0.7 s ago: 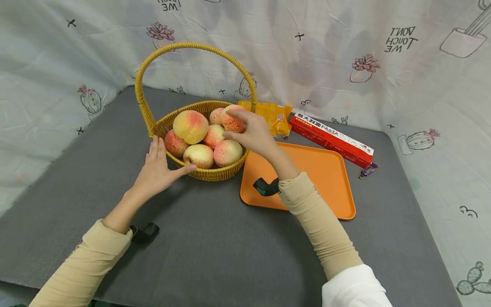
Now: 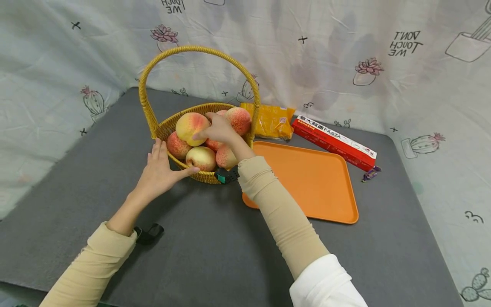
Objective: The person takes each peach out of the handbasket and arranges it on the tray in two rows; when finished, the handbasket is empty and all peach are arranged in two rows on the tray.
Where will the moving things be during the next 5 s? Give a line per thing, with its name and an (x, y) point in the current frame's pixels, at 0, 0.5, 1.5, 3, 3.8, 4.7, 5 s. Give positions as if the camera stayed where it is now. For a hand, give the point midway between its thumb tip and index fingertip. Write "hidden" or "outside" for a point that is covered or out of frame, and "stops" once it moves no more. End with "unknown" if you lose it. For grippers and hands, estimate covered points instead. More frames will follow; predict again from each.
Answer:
yellow and pink peach: (193, 129) (197, 123) (236, 127) (273, 139) (265, 143) stops
right hand: (195, 124) (198, 120) (240, 127) (273, 137) (263, 142) (269, 135) (265, 134)

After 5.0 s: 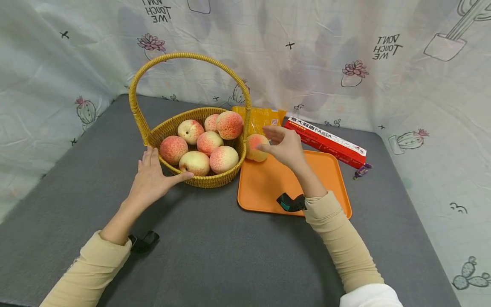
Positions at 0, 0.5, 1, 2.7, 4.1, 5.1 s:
pale pink speckled peach: (224, 159) (224, 159) (221, 160) (223, 151) (279, 137) (287, 147)
right hand: (257, 136) (222, 156) (214, 161) (221, 148) (284, 134) (290, 144)

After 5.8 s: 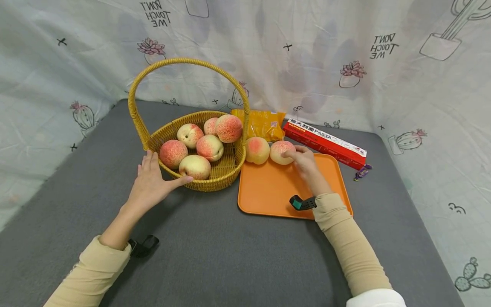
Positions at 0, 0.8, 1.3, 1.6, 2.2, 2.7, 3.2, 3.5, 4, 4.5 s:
red and cream peach: (229, 128) (229, 128) (229, 128) (229, 128) (224, 128) (224, 127) (218, 129) (215, 129) (213, 133) (213, 133)
right hand: (287, 150) (285, 148) (269, 131) (240, 140) (216, 123) (224, 124) (217, 127) (212, 124) (208, 129) (208, 130)

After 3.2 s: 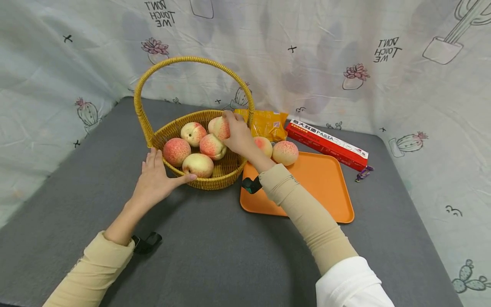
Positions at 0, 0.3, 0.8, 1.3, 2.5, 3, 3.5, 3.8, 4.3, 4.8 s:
red and cream peach: (222, 128) (219, 128) (218, 132) (217, 132) (255, 133) (274, 134) (303, 141) (313, 143) (316, 149) (310, 155)
right hand: (221, 125) (216, 122) (212, 127) (213, 128) (254, 130) (275, 132) (305, 138) (317, 141) (319, 148) (310, 153)

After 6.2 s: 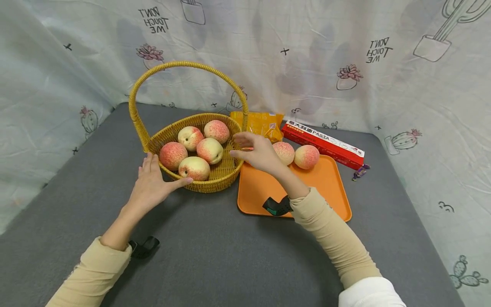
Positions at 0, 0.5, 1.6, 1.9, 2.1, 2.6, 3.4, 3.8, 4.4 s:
rosy red peach: (209, 151) (209, 151) (219, 154) (219, 149) (222, 149) (237, 141) (304, 140) (333, 144) (336, 155)
right hand: (229, 143) (200, 143) (215, 152) (216, 147) (220, 146) (240, 138) (308, 139) (337, 142) (340, 155)

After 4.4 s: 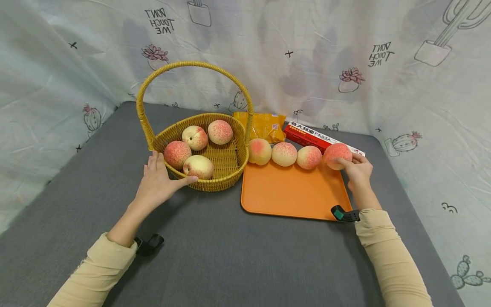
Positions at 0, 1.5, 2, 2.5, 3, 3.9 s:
right hand: (342, 156) (335, 160) (336, 155) (284, 142) (213, 147) (196, 163)

